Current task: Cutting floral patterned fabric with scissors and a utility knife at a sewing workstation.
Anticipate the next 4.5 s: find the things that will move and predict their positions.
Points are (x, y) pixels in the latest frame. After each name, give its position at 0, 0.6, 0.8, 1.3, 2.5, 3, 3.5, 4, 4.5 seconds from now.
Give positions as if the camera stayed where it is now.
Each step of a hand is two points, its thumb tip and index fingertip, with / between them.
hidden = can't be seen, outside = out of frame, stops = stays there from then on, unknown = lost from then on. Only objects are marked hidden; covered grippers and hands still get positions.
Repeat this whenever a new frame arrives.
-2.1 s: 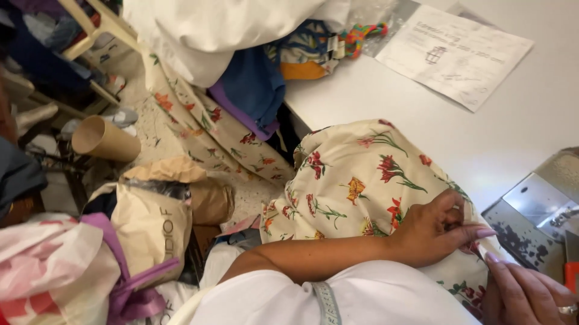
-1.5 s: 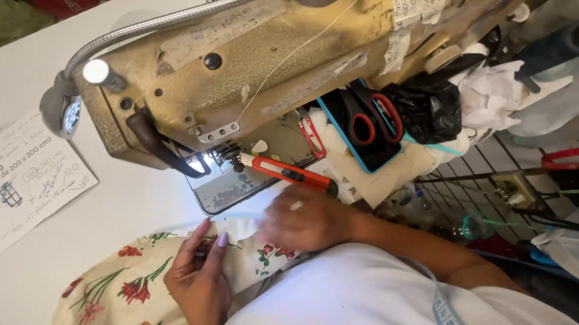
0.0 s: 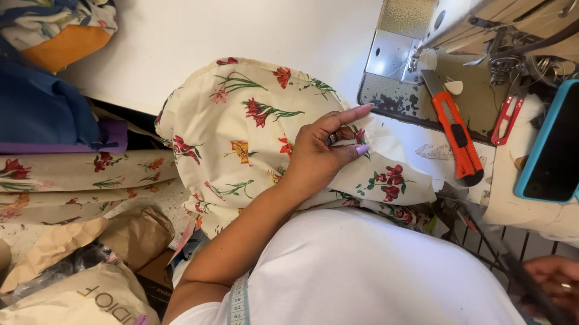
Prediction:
cream floral fabric: (253, 140) (244, 146) (241, 146) (242, 144) (235, 145) (229, 146) (235, 144) (272, 143) (349, 186)
black and red scissors: (511, 266) (472, 221) (459, 207) (459, 197) (459, 185) (463, 180) (493, 213) outside outside
left hand: (366, 148)/(366, 108) (368, 152)/(360, 107) (365, 151)/(354, 104) (374, 147)/(353, 92) (371, 159)/(344, 89) (361, 162)/(327, 87) (338, 148)/(303, 81) (388, 147)/(393, 100) (369, 83)/(370, 96)
right hand: (551, 268)/(523, 272) (501, 263)/(483, 241) (488, 242)/(471, 231) (481, 239)/(476, 226) (500, 220)/(484, 212) (507, 214)/(487, 204) (525, 261)/(520, 233) (574, 211)/outside (570, 182)/outside

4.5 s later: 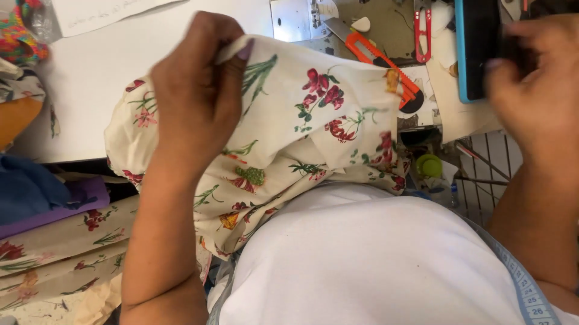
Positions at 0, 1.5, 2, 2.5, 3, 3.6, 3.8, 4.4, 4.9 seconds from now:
cream floral fabric: (267, 144) (208, 132) (190, 147) (191, 139) (190, 143) (185, 140) (185, 141) (186, 135) (179, 127)
black and red scissors: (525, 23) (481, 69) stops
left hand: (237, 42)/(239, 53) (284, 75)/(283, 66) (272, 93)/(283, 91) (283, 91)/(292, 89) (279, 99)/(283, 96) (277, 88)/(286, 94) (287, 100)/(280, 91) (282, 110)/(285, 113) (278, 112)/(284, 118)
right hand: (504, 65)/(511, 25) (316, 75)/(316, 69) (295, 82)/(292, 76) (296, 83)/(295, 81) (306, 97)/(306, 73) (285, 95)/(286, 83) (294, 93)/(296, 90) (313, 101)/(310, 95) (322, 87)/(322, 91)

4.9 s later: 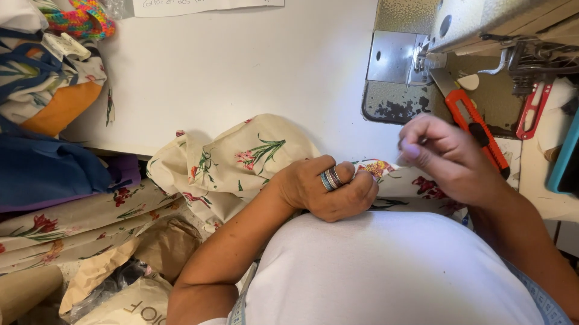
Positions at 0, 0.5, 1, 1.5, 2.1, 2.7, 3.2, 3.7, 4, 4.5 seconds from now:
cream floral fabric: (253, 167) (256, 169) (261, 179) (265, 177) (269, 175) (269, 174) (267, 177) (266, 178) (264, 181) (270, 175)
left hand: (365, 180)/(367, 184) (370, 191)/(370, 189) (378, 210)/(376, 206) (378, 147)/(361, 150) (369, 139)/(373, 114) (369, 145)/(376, 118) (363, 132)/(370, 106) (349, 120)/(350, 93) (347, 128)/(346, 98) (392, 158)/(400, 161)
right hand: (408, 149)/(406, 152) (386, 176)/(383, 168) (398, 169)/(401, 167) (408, 157)/(410, 149) (391, 144)/(392, 137) (383, 144)/(385, 141) (385, 149)/(389, 155) (444, 172)/(446, 168) (403, 164)/(406, 172) (425, 171)/(421, 158)

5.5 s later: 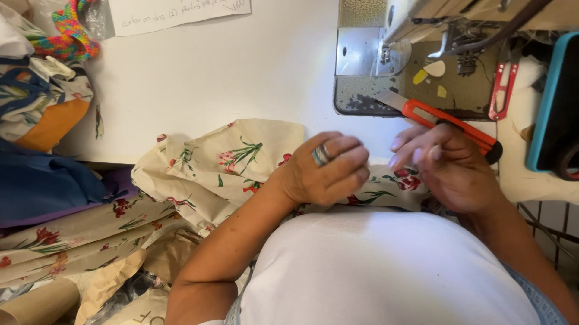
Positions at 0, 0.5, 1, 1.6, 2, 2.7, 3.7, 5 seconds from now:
cream floral fabric: (249, 172) (246, 178) (256, 178) (267, 183) (242, 171) (242, 166) (247, 160) (287, 170)
orange utility knife: (441, 121) (441, 126) (449, 112) (475, 118) stops
left hand: (364, 165)/(359, 171) (332, 129)/(326, 140) (361, 165)/(356, 167) (241, 134)/(237, 122) (338, 139)/(338, 125) (347, 154)/(327, 107) (359, 124)/(366, 117) (374, 129)/(369, 131)
right hand: (426, 154)/(416, 161) (489, 180)/(475, 172) (448, 127)/(463, 111) (376, 154)/(372, 140) (357, 154)/(347, 135) (377, 140)/(365, 123) (398, 184)/(399, 171) (382, 138)/(382, 135)

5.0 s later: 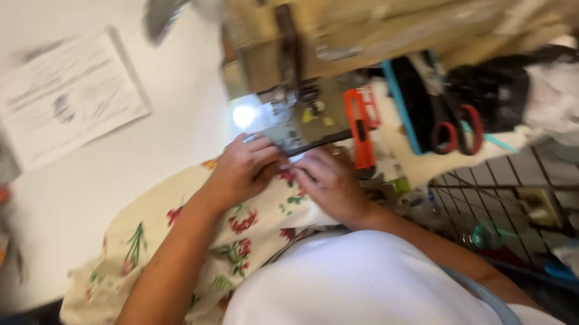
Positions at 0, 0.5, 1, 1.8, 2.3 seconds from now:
cream floral fabric: (226, 226) (232, 214) (231, 228) (227, 235) (222, 233)
black and red scissors: (445, 107) (445, 107) (459, 99) (511, 132) (444, 185)
left hand: (287, 163)/(284, 166) (283, 159)/(290, 162) (288, 153)/(292, 158) (285, 162)/(290, 163) (283, 157)/(287, 158)
right hand: (297, 168)/(295, 166) (412, 141)/(411, 123) (471, 137)/(477, 113) (514, 167)/(531, 170) (450, 227)/(462, 203)

